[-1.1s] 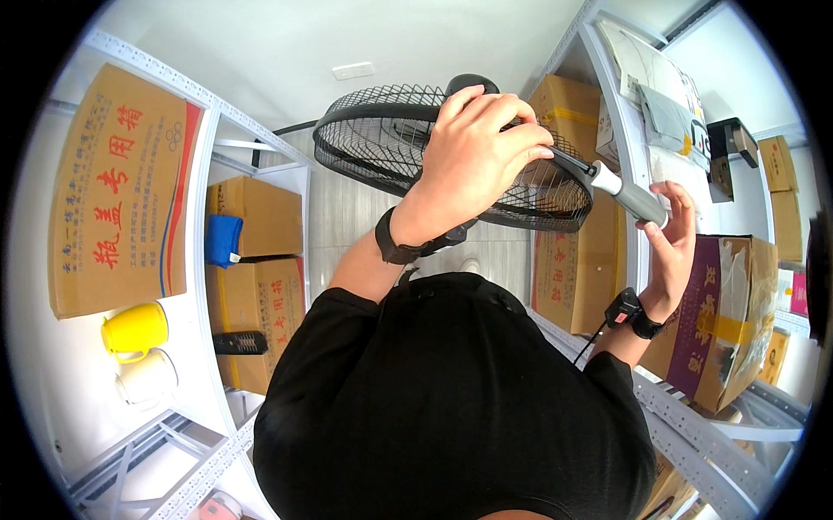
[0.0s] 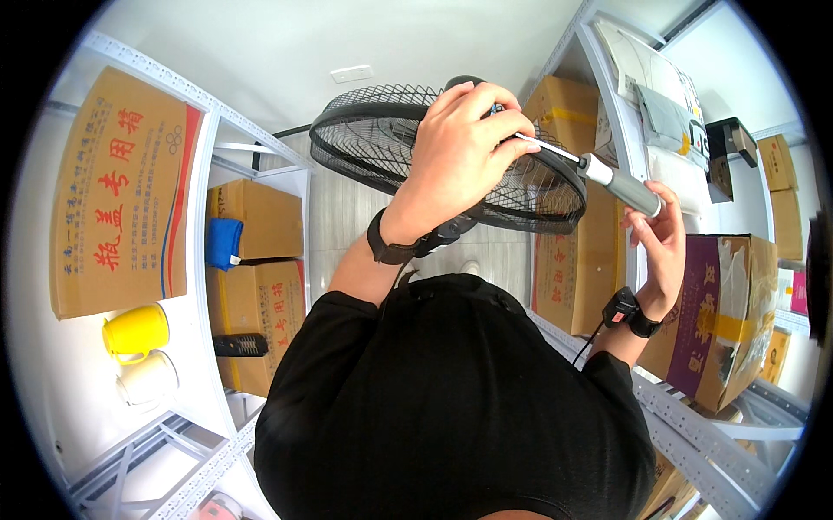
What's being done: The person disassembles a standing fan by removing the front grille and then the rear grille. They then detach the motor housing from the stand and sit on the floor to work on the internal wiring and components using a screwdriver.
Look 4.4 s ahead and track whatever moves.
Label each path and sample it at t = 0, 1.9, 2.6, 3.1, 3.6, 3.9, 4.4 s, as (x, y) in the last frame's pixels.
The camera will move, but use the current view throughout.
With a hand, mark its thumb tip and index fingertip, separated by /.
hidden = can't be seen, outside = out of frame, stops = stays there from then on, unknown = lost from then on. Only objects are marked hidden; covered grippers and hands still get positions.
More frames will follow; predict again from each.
black standing fan: (449, 156) (459, 157) (464, 158) (468, 156) (468, 154) (463, 155) (471, 152)
left hand: (533, 150)/(524, 136) (524, 150)/(506, 69) (524, 153)/(524, 94) (544, 158)/(539, 141) stops
right hand: (653, 203)/(644, 180) (662, 197)/(643, 179) (652, 200)/(631, 201) (643, 212)/(654, 183) (652, 203)/(639, 193) (640, 205)/(642, 181) (651, 198)/(644, 181)

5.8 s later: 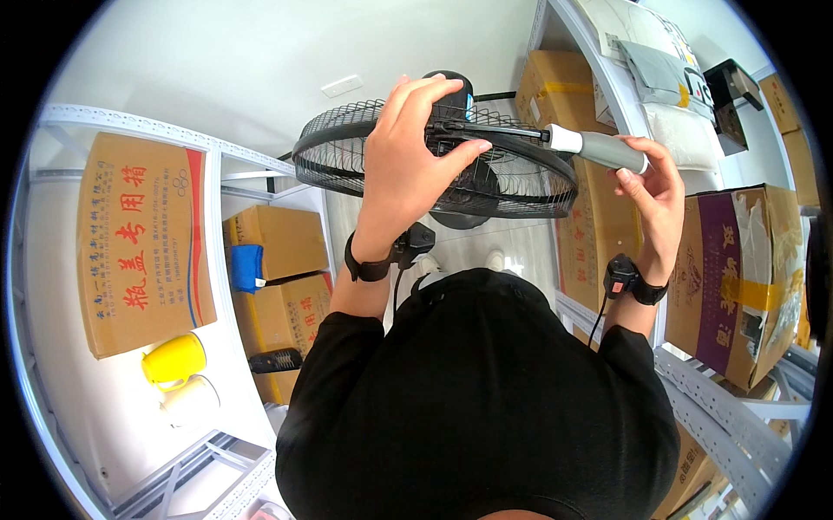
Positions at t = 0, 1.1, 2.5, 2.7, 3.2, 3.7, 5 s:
black standing fan: (437, 156) (437, 155) (430, 157) (429, 157) (470, 161) (486, 167) (495, 168)
gray and white screwdriver: (573, 142) (574, 153) (572, 156) (571, 156) (575, 159) (646, 153) hidden
left hand: (480, 143)/(457, 85) (470, 141)/(449, 79) (459, 151)/(444, 81) (460, 150)/(445, 85) (452, 148)/(438, 86) (448, 142)/(436, 93) (396, 120)/(402, 99)
right hand: (625, 164)/(623, 140) (638, 166)/(628, 155) (629, 176)/(625, 155) (633, 172)/(621, 160) (622, 168)/(612, 164) (666, 184)/(650, 170) (606, 275)/(599, 278)

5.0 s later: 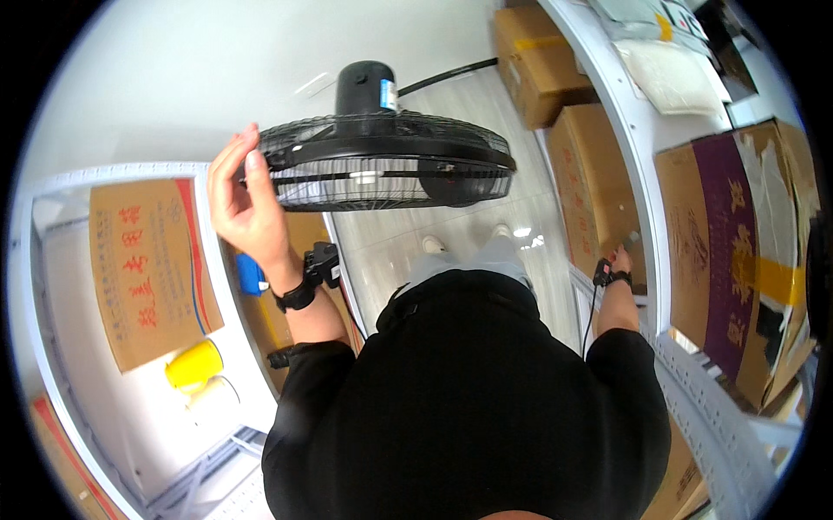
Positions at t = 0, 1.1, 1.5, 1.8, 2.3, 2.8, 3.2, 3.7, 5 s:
black standing fan: (377, 159) (340, 166) (375, 168) (374, 171) (367, 175) (372, 177) (350, 154) (385, 96) (384, 115)
left hand: (256, 151)/(252, 133) (294, 143)/(302, 123) (273, 172)/(244, 157) (289, 187)/(231, 201) (273, 182)/(235, 190) (277, 188)/(238, 193) (243, 171)/(222, 161) (263, 200)/(227, 158) (296, 198)/(280, 177)
right hand: (623, 242)/(616, 246) (465, 95)/(454, 78) (429, 121)/(407, 112) (431, 124)/(411, 118) (418, 129)/(395, 118) (426, 136)/(403, 119) (425, 131)/(415, 109) (415, 116)/(428, 101) (382, 151)/(396, 145)

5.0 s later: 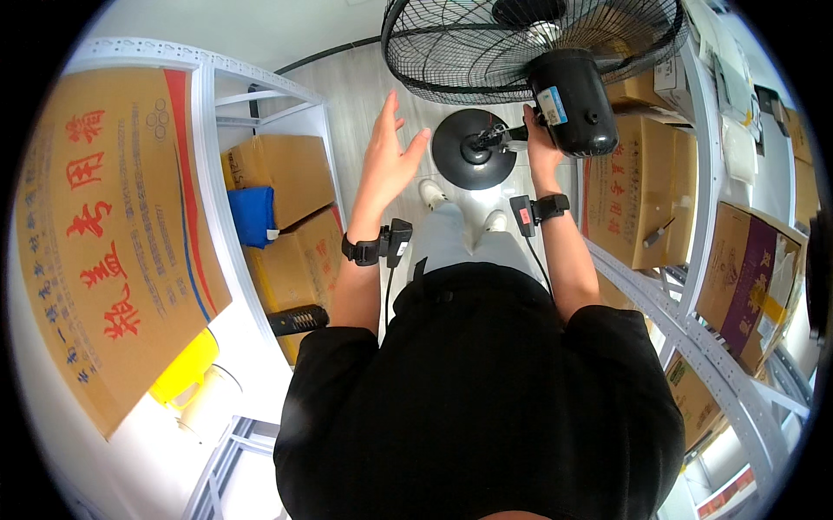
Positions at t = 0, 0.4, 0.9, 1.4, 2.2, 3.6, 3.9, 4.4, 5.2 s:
black standing fan: (540, 71) (558, 108) (547, 84) (543, 93) (561, 115) (557, 89) (568, 107) (551, 140) (525, 158)
left hand: (430, 133)/(392, 93) (460, 201)/(419, 164) (475, 261)/(436, 226) (476, 259)/(438, 224) (402, 222)/(374, 184) (459, 199)/(443, 163) (493, 177)/(476, 144) (512, 152)/(503, 137) (504, 157)/(489, 147)
right hand: (524, 108)/(537, 107) (526, 116)/(543, 101) (508, 106)/(524, 91) (517, 103)/(535, 83) (533, 111)/(554, 95) (521, 119)/(543, 104) (526, 119)/(545, 109) (537, 121)/(554, 113) (522, 125)/(542, 112)

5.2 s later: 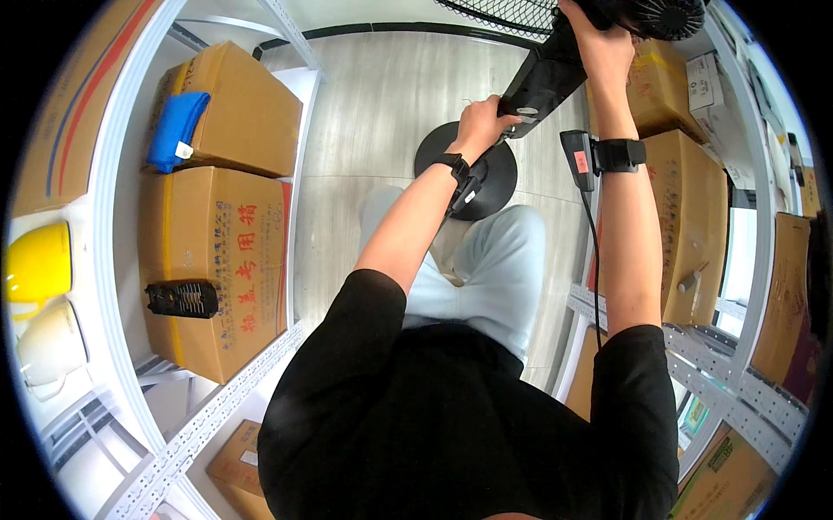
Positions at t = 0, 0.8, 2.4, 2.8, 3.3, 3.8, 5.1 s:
black plastic control panel cover: (182, 299) (182, 299) (182, 299) (182, 299) (185, 273) (293, 191) (408, 100)
left hand: (520, 121)/(500, 108) (527, 117)/(505, 107) (214, 213)/(216, 206) (187, 295)/(190, 302) (185, 284)/(187, 285) (283, 191)/(281, 189) (400, 100)/(413, 102)
right hand: (564, 3)/(588, 17) (575, 1)/(586, 2) outside (581, 8)/(608, 8) (568, 115)/(592, 100) (440, 162)/(430, 159) (463, 140)/(469, 125)

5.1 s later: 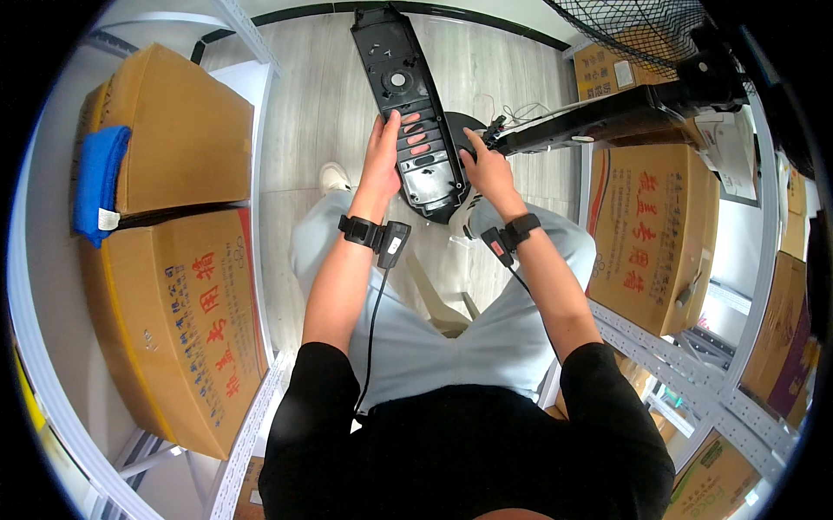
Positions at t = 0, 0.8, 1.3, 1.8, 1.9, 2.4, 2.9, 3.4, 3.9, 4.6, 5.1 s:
black plastic control panel cover: (410, 113) (399, 124) (403, 128) (411, 121) (411, 121) (416, 122) (416, 123) (418, 125) (428, 129) stops
wired push-button switch block: (492, 133) (470, 156) (445, 143) (445, 151) (446, 151) (449, 149) (451, 152) (451, 164) (449, 163) (447, 165) (443, 171)
left hand: (394, 109)/(408, 109) (382, 111)/(395, 114) (390, 114)/(404, 114) (431, 127)/(415, 113) (432, 127)/(415, 112) (439, 132)/(419, 115) (441, 136)/(426, 118) (442, 142)/(427, 121) (448, 149)/(436, 129) (446, 151)/(432, 128) (441, 152)/(438, 136)
right hand: (463, 152)/(468, 132) (486, 163)/(486, 156) (473, 168)/(475, 158) (455, 178)/(461, 168) (459, 178)/(469, 166) (454, 173)/(462, 159) (451, 180)/(461, 173) (461, 177)/(481, 167) (451, 181)/(447, 172) (448, 193)/(443, 176) (449, 195)/(448, 180)

